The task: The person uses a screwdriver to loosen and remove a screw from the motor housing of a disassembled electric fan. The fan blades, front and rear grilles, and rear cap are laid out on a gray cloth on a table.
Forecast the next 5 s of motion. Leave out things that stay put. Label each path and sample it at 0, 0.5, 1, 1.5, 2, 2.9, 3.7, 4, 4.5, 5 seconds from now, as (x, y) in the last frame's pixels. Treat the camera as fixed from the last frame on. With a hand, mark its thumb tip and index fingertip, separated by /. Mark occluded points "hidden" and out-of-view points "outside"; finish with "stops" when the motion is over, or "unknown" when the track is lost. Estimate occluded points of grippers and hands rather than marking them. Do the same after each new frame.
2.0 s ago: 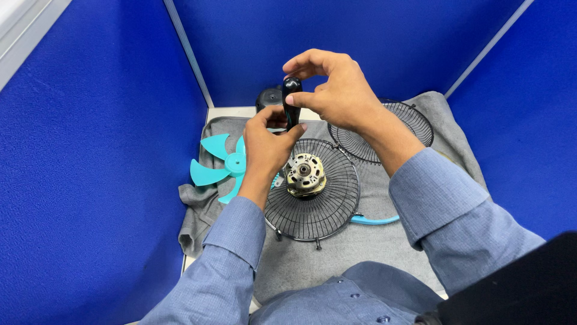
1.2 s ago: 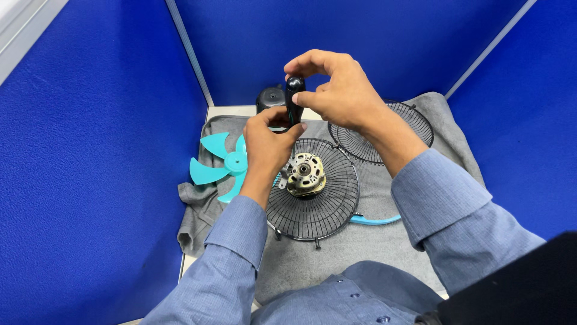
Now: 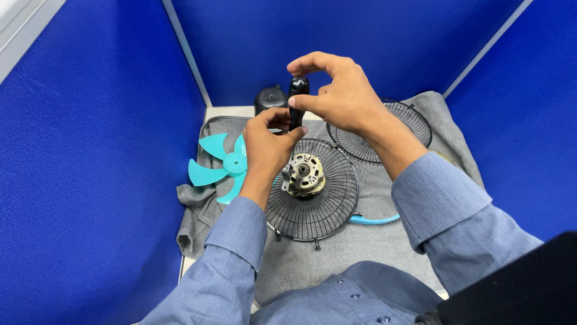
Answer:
left hand: (305, 129)/(293, 117) (305, 128)/(292, 119) (306, 127)/(290, 122) (308, 125)/(289, 124) (311, 129)/(293, 123) (307, 128)/(292, 121) (308, 132)/(290, 125) stops

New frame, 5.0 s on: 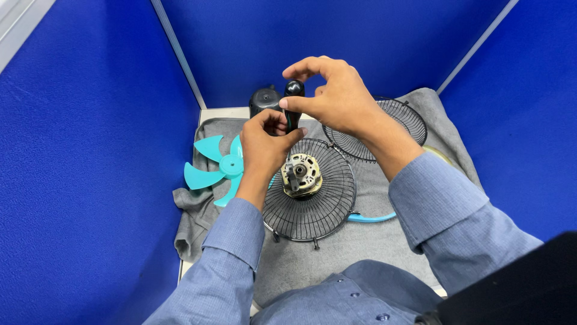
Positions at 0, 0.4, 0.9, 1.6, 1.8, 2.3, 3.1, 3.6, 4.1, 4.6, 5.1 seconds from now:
black-handled screwdriver: (293, 116) (290, 112) (291, 114) (287, 114) (285, 117) (282, 116) (285, 116) (297, 110) (313, 107) (328, 110) (338, 110)
left hand: (302, 132)/(287, 129) (302, 126)/(287, 123) (302, 125)/(286, 122) (299, 129)/(287, 121) (299, 130)/(279, 129) (297, 129)/(285, 122) (301, 129)/(284, 121) (300, 137)/(292, 126) (289, 160)/(282, 153) (287, 162)/(284, 158) (278, 162)/(277, 157)
right hand: (285, 103)/(285, 74) (295, 105)/(290, 79) (285, 100)/(290, 70) (285, 102)/(277, 74) (279, 105)/(276, 80) (282, 103)/(275, 77) (285, 109)/(270, 77) (293, 91)/(298, 68) (311, 98)/(320, 77) (327, 101)/(337, 80) (339, 101)/(348, 79)

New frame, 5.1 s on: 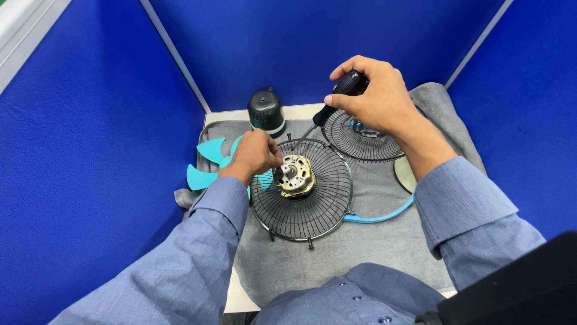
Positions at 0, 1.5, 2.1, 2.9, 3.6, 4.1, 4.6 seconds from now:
black-handled screwdriver: (328, 110) (314, 116) (299, 119) (292, 116) stops
small gray metal bracket: (288, 170) (306, 166) (304, 165) (303, 165) hidden hidden hidden
left hand: (276, 163)/(275, 158) (295, 162)/(293, 155) (294, 161)/(292, 153) (301, 140)/(299, 132) (308, 120)/(295, 109) (309, 118)/(295, 107) (307, 114)/(297, 104)
right hand: (328, 101)/(336, 80) (315, 107)/(321, 79) (297, 112)/(297, 83) (280, 105)/(278, 79) (285, 88)/(286, 71) (282, 98)/(285, 70) (290, 97)/(284, 73)

